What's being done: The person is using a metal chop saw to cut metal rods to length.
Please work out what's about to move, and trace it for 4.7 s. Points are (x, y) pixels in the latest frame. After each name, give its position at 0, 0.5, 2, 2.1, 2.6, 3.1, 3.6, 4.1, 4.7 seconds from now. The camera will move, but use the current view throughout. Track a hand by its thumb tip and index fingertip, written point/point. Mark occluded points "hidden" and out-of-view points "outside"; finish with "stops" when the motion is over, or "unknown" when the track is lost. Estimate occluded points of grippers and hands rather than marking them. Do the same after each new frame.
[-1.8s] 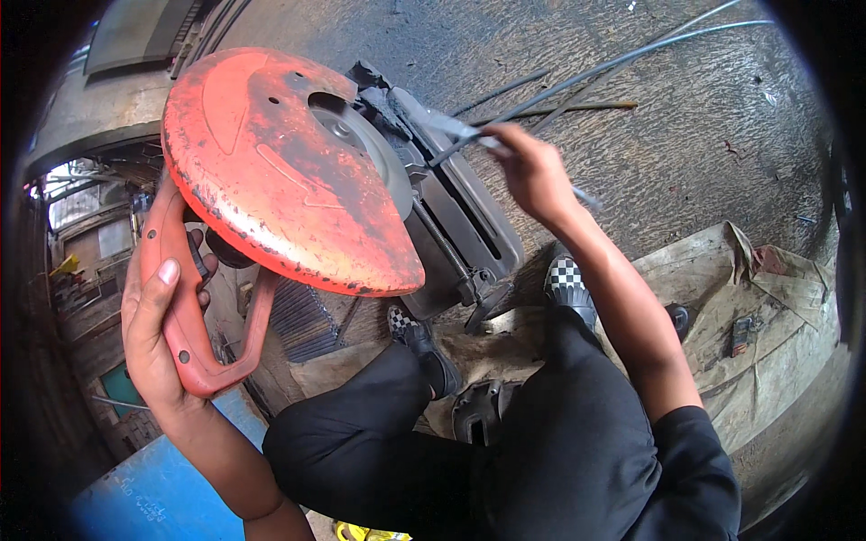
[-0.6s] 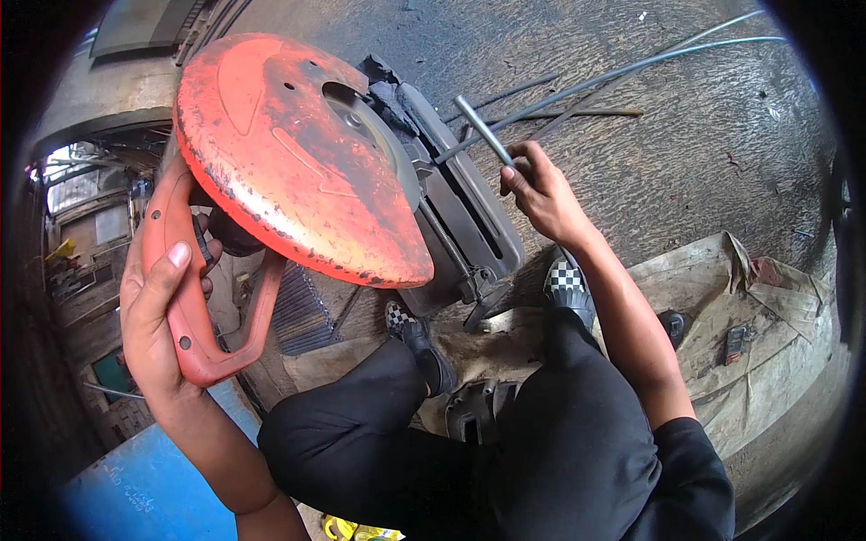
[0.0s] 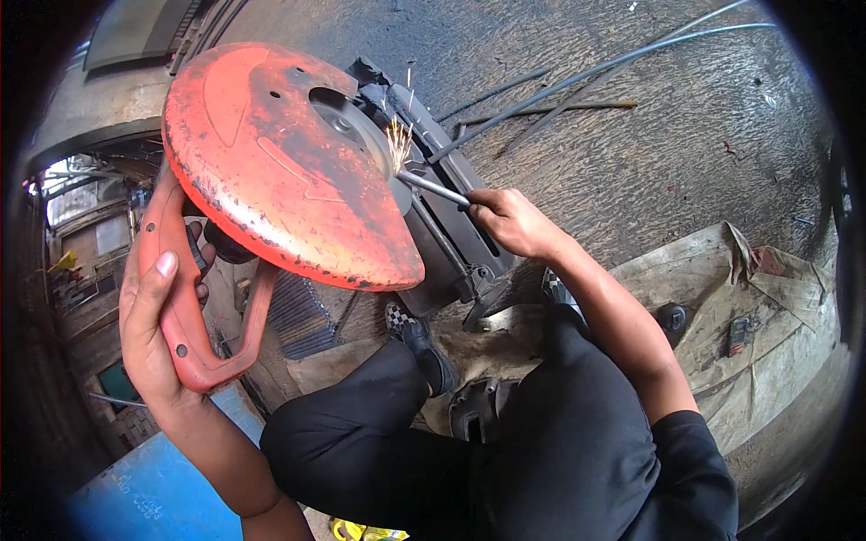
short steel rod: (480, 208) (480, 202) (485, 208) (485, 208) (498, 199) (483, 214) (484, 206) (490, 205) (481, 216)
left hand: (160, 250)/(162, 211) (158, 245)/(161, 205) (167, 253)/(168, 211) (167, 253)/(168, 214) (163, 255)/(181, 224) (157, 247)/(174, 227) (156, 246)/(171, 225) (171, 250)/(175, 217) (160, 248)/(167, 222)
right hand: (476, 210)/(471, 209) (476, 209)/(466, 196) (466, 204)/(471, 207) (468, 204)/(472, 203) (477, 201)/(478, 188) (471, 208)/(464, 224) (469, 207)/(465, 199) (472, 197)/(465, 199) (463, 213)/(463, 214)

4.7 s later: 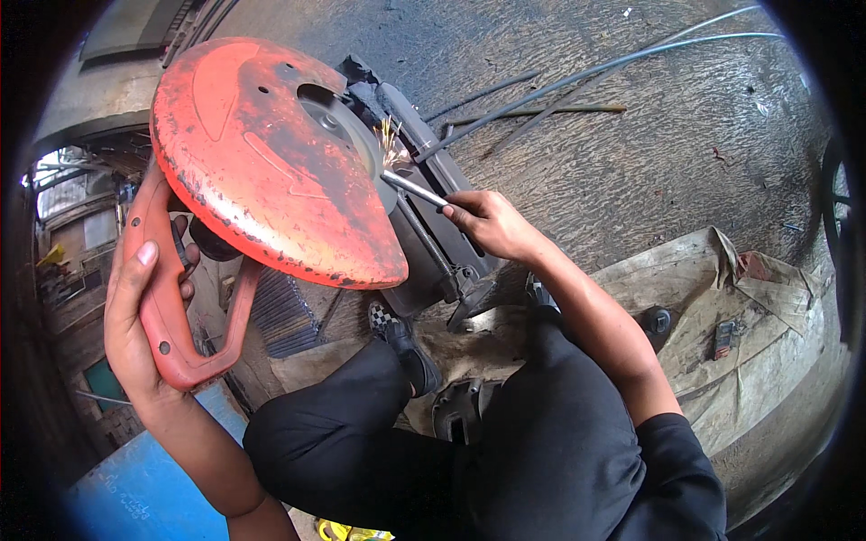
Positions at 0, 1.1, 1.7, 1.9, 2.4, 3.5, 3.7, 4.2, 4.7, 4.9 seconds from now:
red metal chop saw: (291, 174) (290, 173) (288, 173) (288, 173) (288, 174) (312, 156) stops
short steel rod: (465, 216) (493, 133) (499, 129) (495, 130) (483, 104) (569, 150) (264, 165) (127, 395) (114, 354) (119, 349)
left hand: (144, 242)/(152, 216) (147, 239)/(149, 203) (148, 244)/(155, 215) (154, 246)/(158, 217) (150, 244)/(156, 214) (185, 194)/(182, 181) (152, 283)/(117, 256) (124, 416)/(120, 389) (103, 366)/(111, 334) (107, 365)/(117, 330)
right hand: (447, 213)/(448, 214) (459, 155)/(447, 142) (462, 151)/(443, 144) (462, 153)/(444, 144) (454, 133)/(436, 129) (544, 117)/(544, 126) (242, 188)/(275, 154) (144, 412)/(130, 383) (125, 400)/(127, 343) (105, 393)/(101, 305)

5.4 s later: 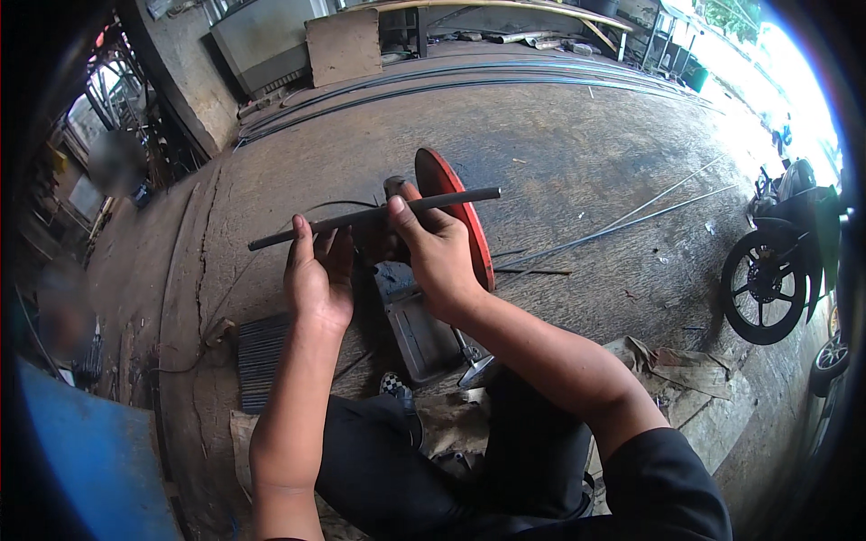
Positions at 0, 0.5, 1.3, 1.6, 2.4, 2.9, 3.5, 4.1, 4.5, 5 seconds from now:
short steel rod: (376, 214) (356, 216) (258, 362) (289, 387) (283, 397) (283, 396) (283, 397) (283, 404) hidden hidden
left hand: (296, 217)/(320, 216) (332, 219)/(326, 220) (273, 353)/(277, 353) (280, 380)/(281, 383) (284, 392)/(288, 385) (281, 394)/(285, 383) (280, 393)/(286, 383) (287, 389)/(290, 387) (308, 315)/(304, 306) (452, 256)/(446, 238)
right hand: (395, 202)/(384, 208) (409, 192)/(394, 207) (291, 357)/(289, 349) (322, 380)/(319, 374) (333, 385)/(333, 380) (336, 382)/(334, 377) (337, 381)/(335, 376) (339, 362)/(338, 356) (451, 337)/(453, 330) (473, 380)/(473, 374)

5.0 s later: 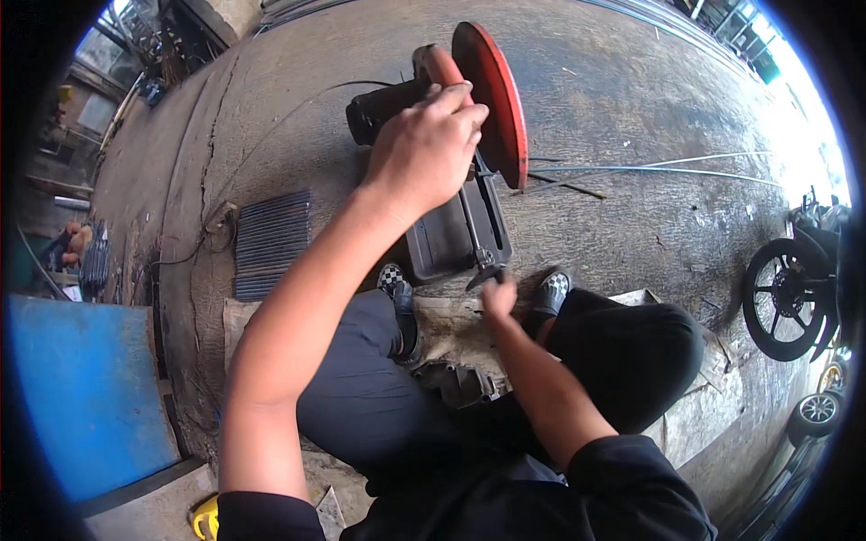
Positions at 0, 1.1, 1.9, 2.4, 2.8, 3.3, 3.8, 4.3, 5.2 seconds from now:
red metal chop saw: (453, 119) (458, 122) (448, 119) (449, 119) (450, 115) (450, 116) (451, 115) (452, 117) (451, 93)
left hand: (484, 131)/(480, 110) (472, 115)/(472, 83) (465, 116)/(460, 79) (465, 114)/(458, 78) (466, 117)/(462, 81) (468, 116)/(462, 80) (469, 115)/(463, 80) (467, 115)/(458, 76) (460, 53)/(445, 16)
right hand: (481, 287)/(483, 281) (479, 272)/(483, 280) (465, 275)/(467, 279) (449, 288)/(470, 285) (414, 336)/(418, 330) (432, 329)/(432, 322) (455, 296)/(463, 287) (474, 279)/(481, 278) (436, 315)/(454, 306)

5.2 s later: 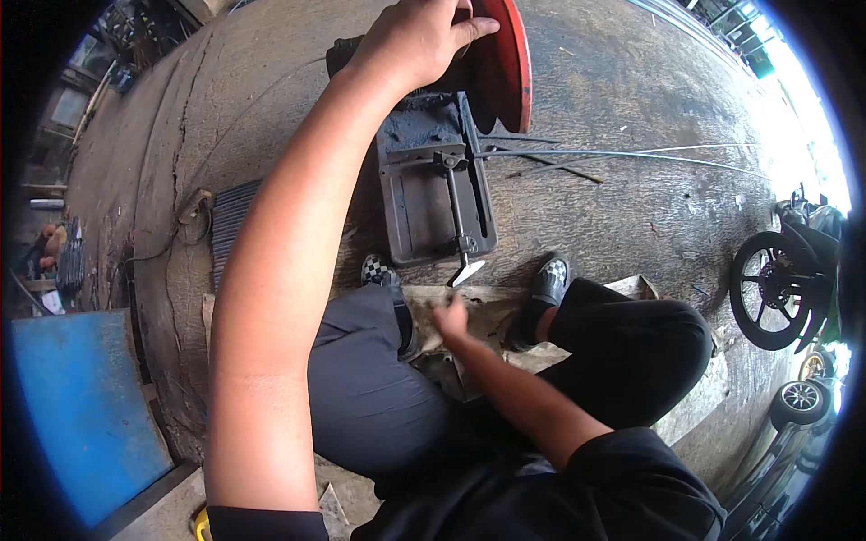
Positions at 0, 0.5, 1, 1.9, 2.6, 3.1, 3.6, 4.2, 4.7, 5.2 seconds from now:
red metal chop saw: (453, 68) (455, 58) (477, 74) (483, 83) (471, 82) (480, 59) stops
short steel rod: hidden hidden hidden hidden hidden hidden (344, 241) (350, 186) (374, 191) (378, 184)
long steel rod: (629, 154) (629, 154) (580, 121) (585, 136) (591, 132) (541, 140) (515, 148) (512, 152) stops
left hand: (487, 24)/outside outside outside (489, 9)/outside (490, 3)/outside (357, 190)/(353, 181) (345, 242)/(342, 234) (326, 184)/(326, 184) (358, 191)/(357, 192) (364, 183)/(362, 185)
right hand: (430, 304)/(448, 294) (477, 274)/(484, 274) (468, 175)/(467, 170) (512, 165)/(509, 153) (518, 152)/(519, 133) (504, 157)/(499, 152) (512, 155)/(513, 146) (499, 158)/(499, 154) stops

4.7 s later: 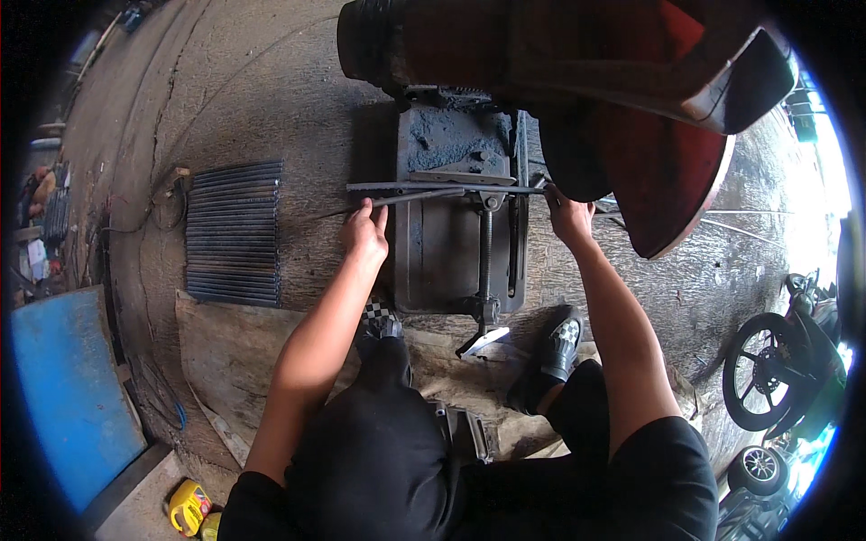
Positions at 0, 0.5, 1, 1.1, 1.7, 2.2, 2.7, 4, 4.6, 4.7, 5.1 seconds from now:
short steel rod: (384, 202) (391, 193) (381, 198) (383, 196) (403, 192) (409, 191) (412, 192) (418, 192) stops
left hand: (365, 200)/(363, 199) (374, 189)/(371, 189) (367, 195)/(364, 196) (371, 193)/(367, 193) (392, 187)/(387, 189) (399, 188)/(395, 191) stops
right hand: (547, 193)/(547, 183) (552, 195)/(552, 180) (511, 205)/(501, 194) (511, 203)/(499, 193) (568, 192)/(568, 187) (572, 177)/(573, 178) stops

